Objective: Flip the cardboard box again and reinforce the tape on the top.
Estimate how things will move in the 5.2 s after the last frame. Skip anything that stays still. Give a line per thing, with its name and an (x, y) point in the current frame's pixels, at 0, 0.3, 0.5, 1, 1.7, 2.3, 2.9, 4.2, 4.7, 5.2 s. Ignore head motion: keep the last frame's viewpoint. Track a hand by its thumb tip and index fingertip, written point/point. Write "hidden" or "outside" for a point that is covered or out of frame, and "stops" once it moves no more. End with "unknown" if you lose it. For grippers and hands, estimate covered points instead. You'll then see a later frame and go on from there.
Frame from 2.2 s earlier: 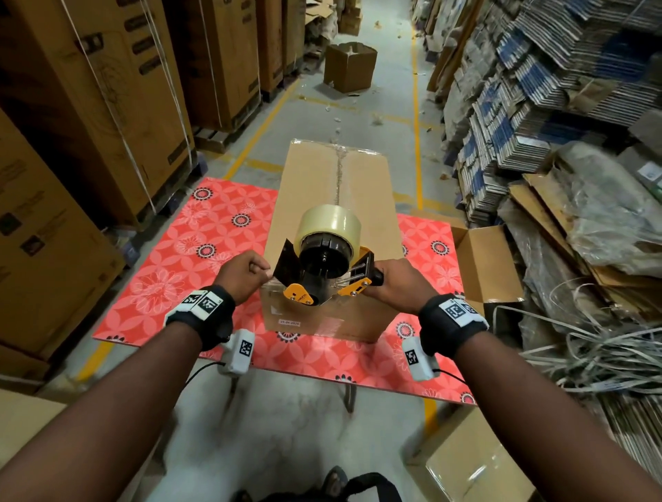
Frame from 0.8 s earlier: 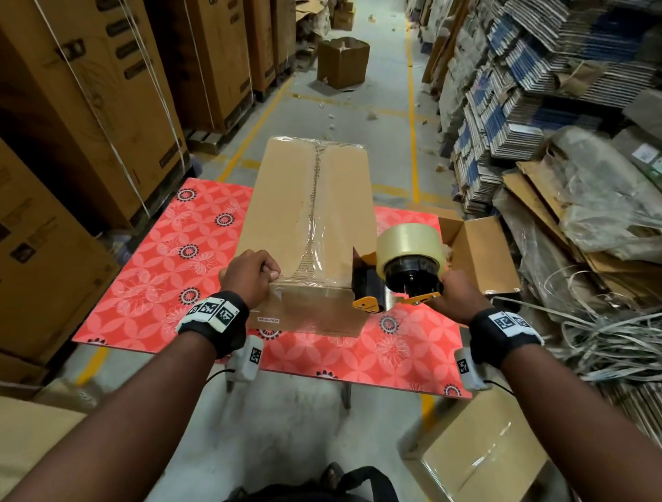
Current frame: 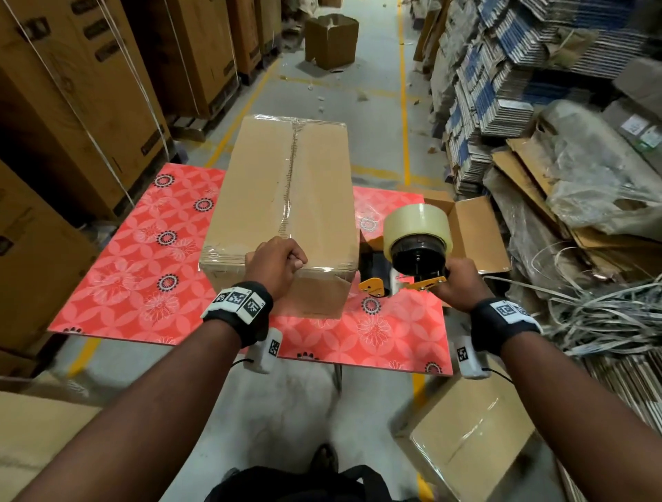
orange tape dispenser with clear tape roll: (414, 252) (407, 256) (406, 258) (417, 275) (395, 275) (403, 276) (397, 286) (402, 280) stops
left hand: (294, 260)/(303, 263) (308, 259)/(309, 261) (309, 261)/(320, 262) (315, 264)/(320, 266) (315, 263)/(321, 265) (314, 259)/(319, 260) (313, 261)/(318, 264) (316, 262)/(316, 262) (324, 273)/(318, 259) (319, 277)/(316, 259)
right hand: (423, 284)/(437, 290) (419, 289)/(430, 293) (419, 290)/(429, 293) (436, 305)/(448, 305) (410, 306)/(413, 308) (405, 316)/(413, 325) (384, 298)/(394, 319) (333, 284)/(354, 259) (346, 268)/(349, 265) (337, 277)/(345, 269)

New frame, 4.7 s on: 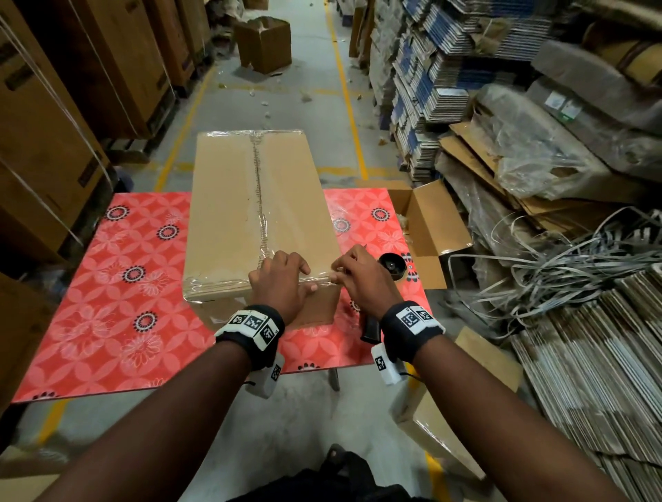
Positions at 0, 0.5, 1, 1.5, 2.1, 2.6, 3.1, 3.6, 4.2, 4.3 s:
left hand: (315, 283)/(306, 270) (311, 287)/(304, 271) (266, 287)/(273, 270) (201, 296)/(207, 266) (213, 314)/(176, 292) (231, 322)/(236, 298) (215, 314)/(208, 271) (220, 309)/(214, 267) (228, 300)/(214, 269) (238, 292)/(227, 264)
right hand: (335, 274)/(337, 270) (328, 284)/(335, 275) (304, 283)/(310, 276) (276, 289)/(290, 274) (280, 294)/(293, 277) (264, 301)/(278, 284) (310, 304)/(320, 260) (320, 308)/(325, 260) (315, 281)/(321, 254) (305, 281)/(310, 257)

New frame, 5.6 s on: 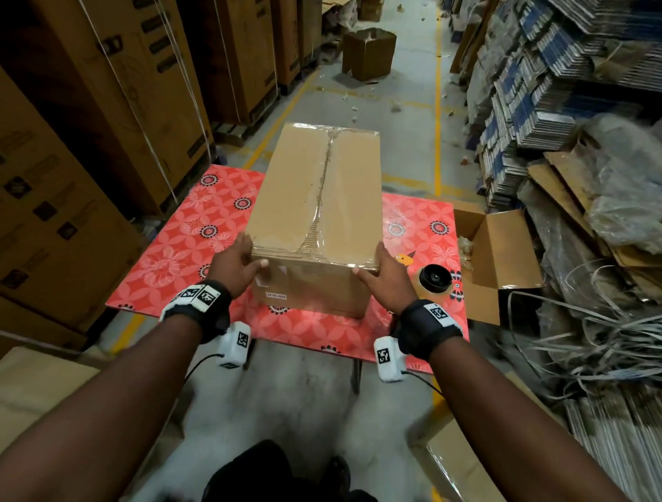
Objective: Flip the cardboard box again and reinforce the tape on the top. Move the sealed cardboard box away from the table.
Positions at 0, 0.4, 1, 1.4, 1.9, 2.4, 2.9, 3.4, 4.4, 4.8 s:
cardboard box sealed with clear tape: (320, 211) (317, 215) (321, 218) (322, 215) (320, 222) (332, 236) (376, 261) (439, 362) outside (647, 489)
left hand: (265, 264)/(254, 244) (262, 230)/(258, 221) (276, 179)/(277, 161) (277, 173)/(279, 157) (274, 179)/(276, 160) (281, 183)/(281, 157) (327, 191)/(329, 155) (408, 268)/(421, 227) (610, 407)/(619, 369) (583, 399)/(591, 371)
right hand: (354, 272)/(365, 250) (365, 243)/(378, 223) (356, 192)/(365, 173) (353, 186)/(364, 167) (357, 196)/(369, 174) (381, 208)/(394, 179) (440, 238)/(468, 198) (527, 379)/(581, 339) outside outside

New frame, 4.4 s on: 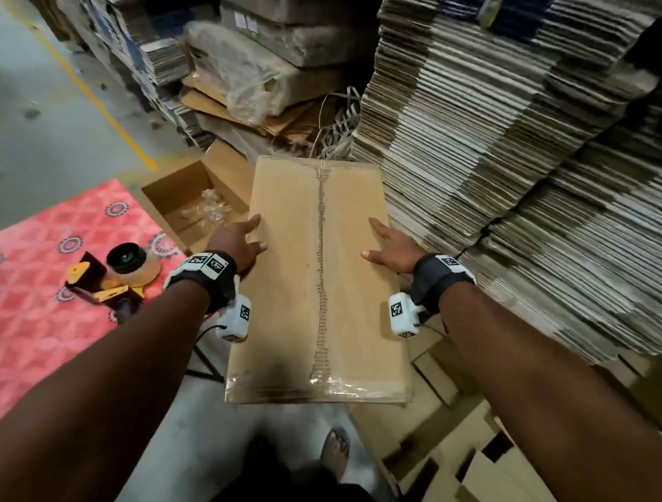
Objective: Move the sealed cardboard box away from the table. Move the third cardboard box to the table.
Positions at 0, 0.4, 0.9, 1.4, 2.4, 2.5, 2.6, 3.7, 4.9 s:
cardboard box sealed with clear tape: (320, 274) (324, 259) (321, 248) (323, 254) (326, 263) (326, 263) (326, 263) (259, 289) hidden
left hand: (264, 242)/(255, 214) (277, 246)/(271, 224) (288, 249)/(285, 232) (295, 259)/(292, 243) (299, 275)/(294, 257) (298, 280)/(292, 262) (297, 282)/(290, 265) (44, 379)/(35, 362) outside
right hand: (364, 252)/(373, 218) (358, 254)/(365, 228) (348, 256)/(355, 235) (347, 264)/(354, 245) (349, 275)/(365, 262) (350, 280)/(364, 267) (352, 285)/(362, 273) (104, 337)/(105, 321) outside

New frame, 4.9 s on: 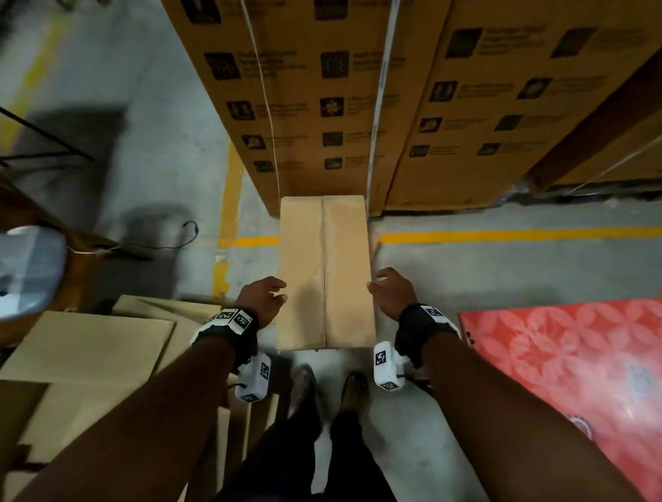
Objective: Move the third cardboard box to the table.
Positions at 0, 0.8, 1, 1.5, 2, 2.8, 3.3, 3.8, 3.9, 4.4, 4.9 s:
cardboard box with torn, untaped seam: (325, 271) (330, 279) (330, 278) (329, 278) (330, 258) (325, 254) (365, 279) (518, 414) (567, 477) outside outside
left hand: (284, 295)/(284, 286) (288, 265)/(281, 244) (290, 266)/(282, 243) (289, 267)/(275, 245) (283, 246)/(267, 222) (242, 234)/(226, 193) (263, 248)/(253, 189) (476, 401)/(482, 317) (555, 483)/(567, 391) outside outside
right hand: (368, 283)/(376, 277) (351, 260)/(370, 255) (351, 259)/(369, 256) (353, 259)/(368, 258) (356, 235)/(379, 221) (372, 231)/(414, 206) (447, 291)/(528, 257) outside outside outside outside

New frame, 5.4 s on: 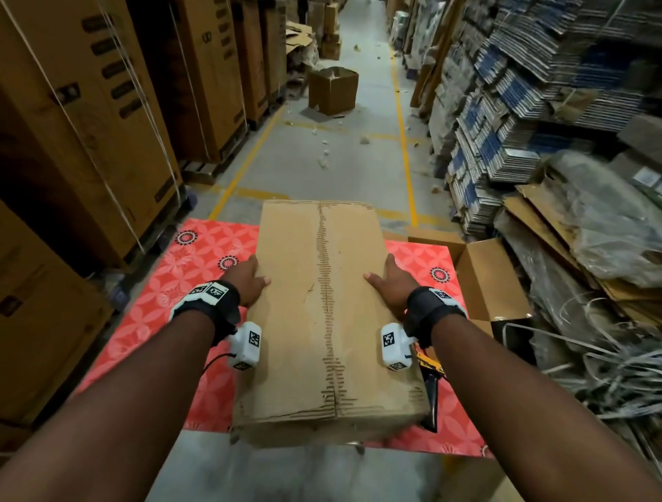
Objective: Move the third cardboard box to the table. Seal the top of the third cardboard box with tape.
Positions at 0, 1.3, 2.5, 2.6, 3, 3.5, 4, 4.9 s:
cardboard box with torn, untaped seam: (327, 313) (325, 311) (282, 286) (281, 287) (282, 301) (282, 296) (264, 297) (284, 285)
left hand: (267, 279)/(255, 271) (285, 366)/(264, 321) (326, 375)/(278, 322) (333, 375)/(281, 321) (236, 410)/(219, 331) (243, 393)/(214, 332) (252, 352)/(223, 305) (312, 319)/(291, 282)
right hand: (363, 271)/(386, 254) (367, 340)/(384, 303) (317, 334)/(316, 289) (317, 334)/(317, 289) (281, 369)/(280, 326) (341, 317)/(344, 267) (332, 326)/(347, 278) (371, 327)/(381, 295)

